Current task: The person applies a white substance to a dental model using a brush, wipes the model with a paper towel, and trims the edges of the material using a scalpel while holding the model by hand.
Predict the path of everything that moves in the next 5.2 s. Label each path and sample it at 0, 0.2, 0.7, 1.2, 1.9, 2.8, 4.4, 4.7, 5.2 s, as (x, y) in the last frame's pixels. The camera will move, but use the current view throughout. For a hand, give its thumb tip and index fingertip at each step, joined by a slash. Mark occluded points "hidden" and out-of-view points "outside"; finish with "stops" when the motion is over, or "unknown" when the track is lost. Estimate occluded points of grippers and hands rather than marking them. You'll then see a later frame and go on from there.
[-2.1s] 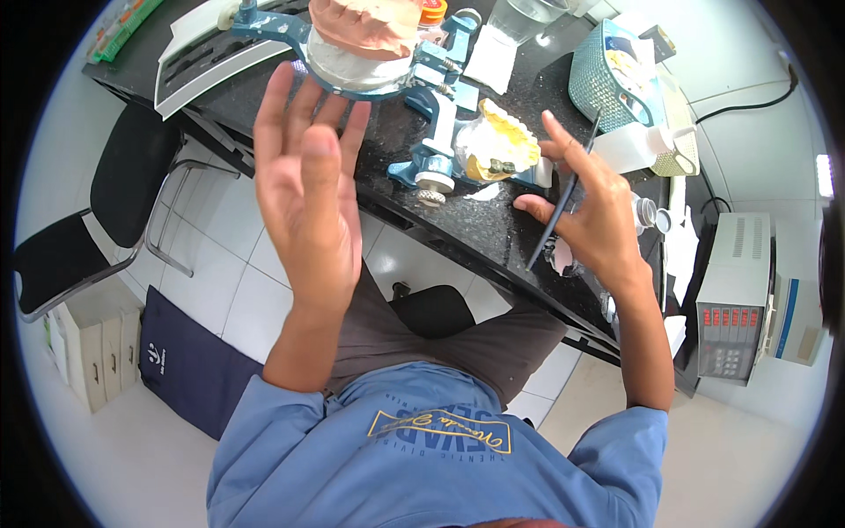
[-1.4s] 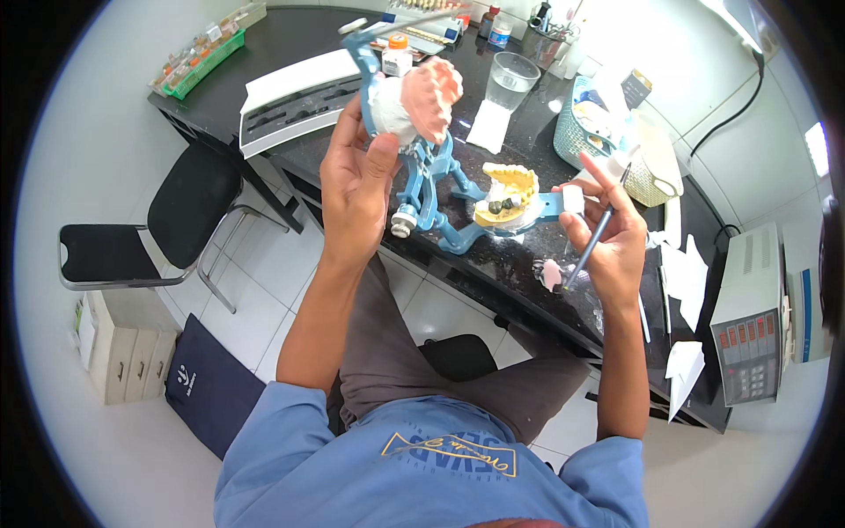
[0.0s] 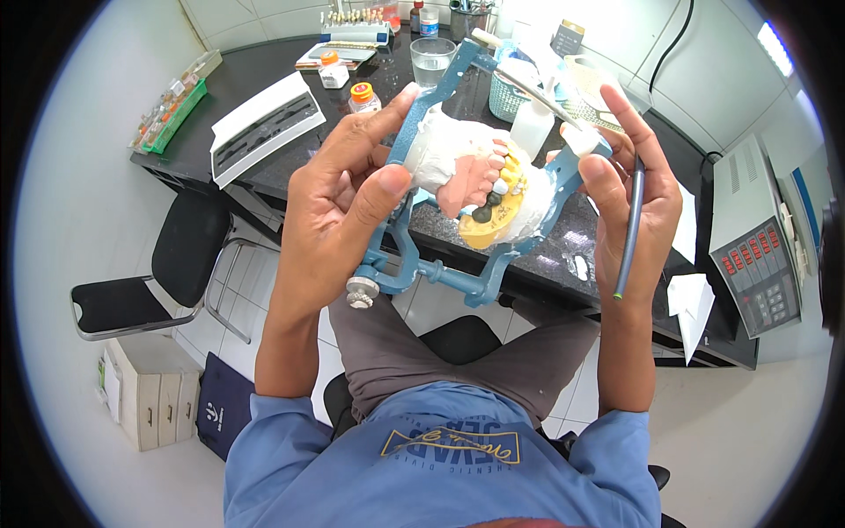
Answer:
blue dental articulator with pink upper cast: (456, 185) (460, 187) (481, 210) (488, 211) (487, 203) (492, 208) (473, 196) (481, 203) (529, 156)
yellow dental model: (504, 205) (506, 207) (533, 227) (539, 228) (541, 227) (544, 229) (521, 231) (532, 238) (572, 174)
dark-handled brush: (635, 211) (636, 214) (642, 220) (649, 224) (655, 227) (657, 227) (651, 252) (657, 251) (665, 227)
left hand: (413, 173)/(407, 100) (421, 180)/(409, 102) (479, 240)/(427, 110) (491, 239)/(435, 104) (489, 224)/(435, 100) (502, 224)/(448, 103) (465, 211)/(448, 110) (487, 210)/(475, 116) (659, 65)/(561, 39)
right hand: (580, 154)/(605, 96) (583, 156)/(607, 99) (601, 169)/(607, 117) (609, 169)/(613, 116) (618, 174)/(620, 119) (619, 175)/(623, 120) (601, 206)/(640, 135) (616, 198)/(639, 139) (635, 172)/(613, 136)

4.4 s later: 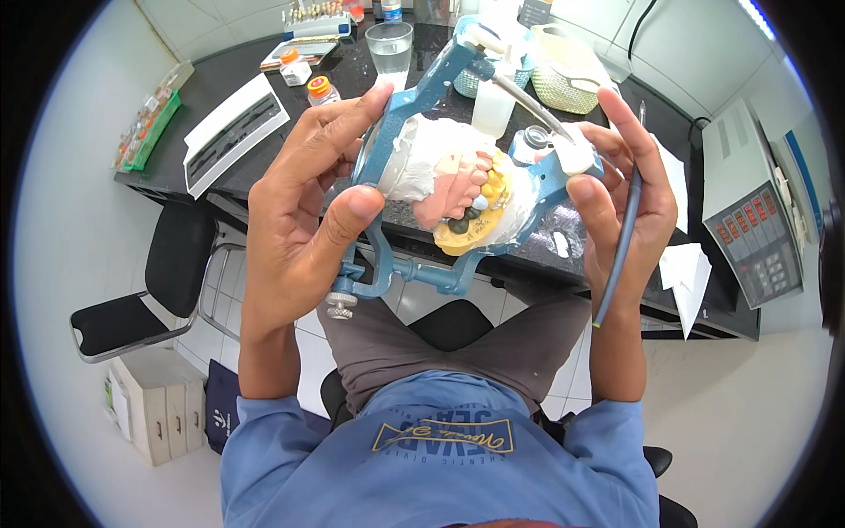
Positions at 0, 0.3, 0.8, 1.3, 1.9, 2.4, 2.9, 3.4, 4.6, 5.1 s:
blue dental articulator with pink upper cast: (433, 178) (447, 189) (499, 137) (625, 70) (707, 122) (704, 149) (675, 140) (663, 140) (439, 81) (417, 103)
yellow dental model: (481, 211) (497, 219) (538, 146) (619, 112) (649, 148) (635, 162) (600, 156) (599, 156) (469, 127) (449, 153)
dark-handled brush: (629, 224) (637, 223) (647, 195) (579, 163) (480, 132) (455, 130) (427, 129) (423, 125) (598, 214) (619, 196)
left hand: (390, 198)/(378, 92) (417, 193)/(406, 94) outside (559, 344)/(352, 12) (599, 303)/(575, 235) (581, 324)/(561, 285) (532, 309)/(530, 268) (537, 313)/(536, 266) (451, 150)/(385, 99) (425, 176)/(374, 112)
right hand: (565, 176)/(606, 95) (583, 166)/(607, 99) (607, 137)/(582, 100) (636, 144)/(607, 113) (597, 145)/(526, 103) (591, 127)/(491, 84) (559, 108)/(460, 75) (585, 110)/(474, 68) (583, 151)/(598, 105) (558, 112)/(573, 73)

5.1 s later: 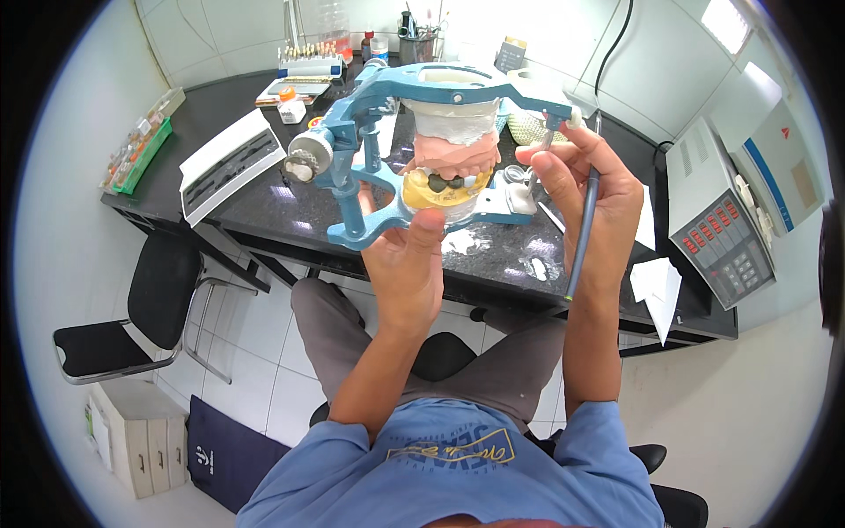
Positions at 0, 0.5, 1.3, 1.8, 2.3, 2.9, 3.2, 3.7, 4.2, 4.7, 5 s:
blue dental articulator with pink upper cast: (420, 148) (396, 149) (363, 146) (363, 153) (338, 161) (330, 167) stops
yellow dental model: (445, 190) (432, 188) (402, 181) (402, 189) (394, 193) stops
dark-handled brush: (586, 218) (590, 184) (483, 68) (453, 61) (335, 95) (253, 144) (244, 151) (461, 108) (439, 205) (429, 202) (428, 203)
left hand: (430, 209)/(376, 153) (404, 216)/(376, 166) (384, 195)/(374, 181) (366, 203)/(362, 195) (359, 223)/(338, 213) (364, 227)/(324, 197) (349, 213)/(323, 186) (359, 229)/(342, 202) (380, 248)/(355, 219) (386, 228)/(379, 194) (386, 225)/(381, 195)
right hand: (535, 154)/(546, 120) (530, 121)/(540, 87) (431, 43)/(433, 22) (427, 30)/(402, 14) (331, 43)/(312, 34) (265, 75)/(265, 85) (255, 98)/(259, 109) (362, 119)/(377, 69) (411, 230)/(419, 145) (403, 223)/(405, 142) (406, 219)/(406, 142)

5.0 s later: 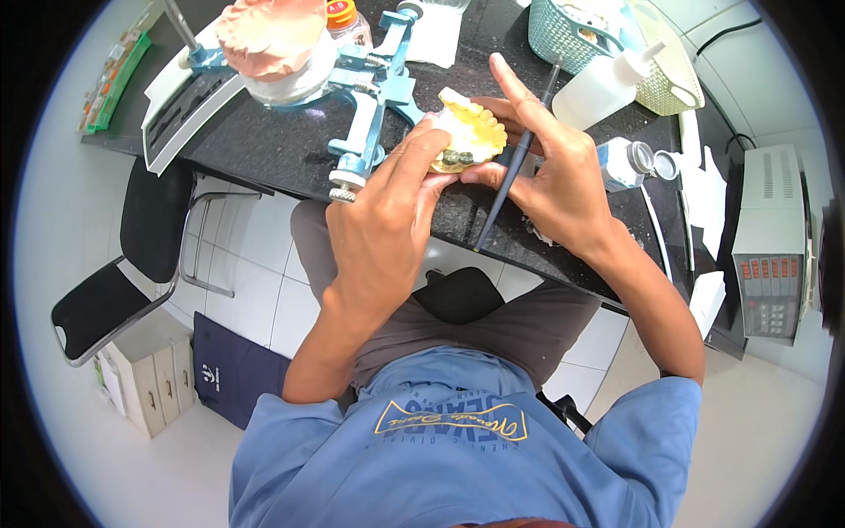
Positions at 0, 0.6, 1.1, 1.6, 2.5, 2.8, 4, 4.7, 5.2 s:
yellow dental model: (466, 132) (466, 131) (544, 193) (621, 268) (617, 259) stops
dark-handled brush: (515, 161) (507, 165) (623, 226) (718, 297) (668, 307) (668, 305) (667, 307) (658, 309) (660, 307)
left hand: (442, 176)/(440, 134) (442, 171)/(439, 132) (521, 245)/(510, 205) (593, 304)/(599, 237) (600, 293)/(588, 199) (602, 294)/(590, 200) (593, 291)/(586, 193) stops
right hand: (473, 172)/(495, 56) (475, 163)/(503, 57) (548, 233)/(609, 107) (742, 302)/(700, 249) (648, 293)/(661, 288) (647, 293)/(659, 288) (667, 327)/(676, 303) (644, 316)/(662, 299) (644, 318)/(664, 300)

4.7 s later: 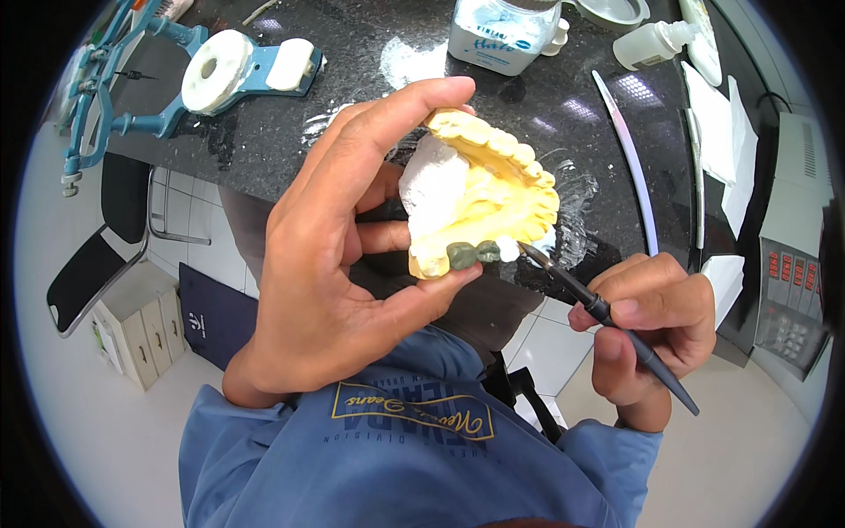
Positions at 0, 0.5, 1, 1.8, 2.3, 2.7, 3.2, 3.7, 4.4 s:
yellow dental model: (478, 194) (479, 196) (476, 195) (476, 195) (474, 194) (476, 194) (471, 202) (488, 220) (269, 274)
dark-handled brush: (607, 318) (614, 317) (604, 321) (609, 322) (604, 328) (618, 328) hidden hidden outside
left hand: (459, 263)/(438, 75) (457, 267)/(440, 80) (455, 267)/(437, 80) (453, 266)/(436, 80) (451, 264)/(433, 78) (451, 269)/(433, 87) (459, 268)/(461, 112) (481, 280)/(489, 117) (311, 314)/(221, 204)
right hand: (581, 323)/(618, 303) (580, 327)/(621, 306) (570, 329)/(611, 307) (578, 329)/(617, 308) (562, 338)/(611, 314) (584, 343)/(637, 319) unknown

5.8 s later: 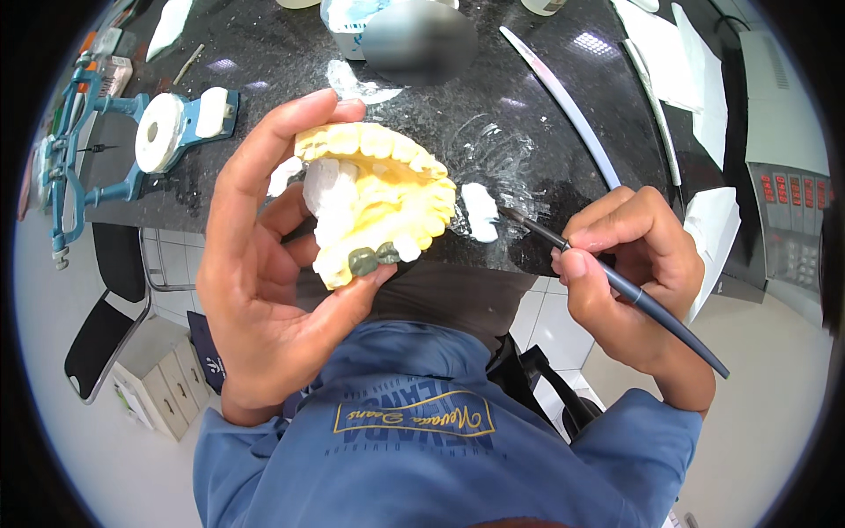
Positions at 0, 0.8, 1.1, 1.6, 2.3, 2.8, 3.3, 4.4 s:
yellow dental model: (378, 201) (378, 197) (384, 197) (393, 208) (393, 200) (393, 202) (394, 203) (385, 190)
dark-handled brush: (615, 281) (610, 279) (611, 276) (567, 315) (563, 301) stops
left hand: (403, 259)/(304, 90) (398, 259)/(312, 79) (397, 259)/(330, 73) (392, 274)/(365, 92) (392, 257)/(371, 83) (384, 261)/(377, 88) (387, 260)/(376, 89) (404, 260)/(329, 89)
right hand: (557, 253)/(581, 243) (552, 257)/(574, 242) (562, 271)/(586, 247) (549, 338)/(580, 300) (531, 312)/(561, 285) (540, 312)/(566, 278) (540, 311)/(566, 279) (526, 298)/(552, 275)

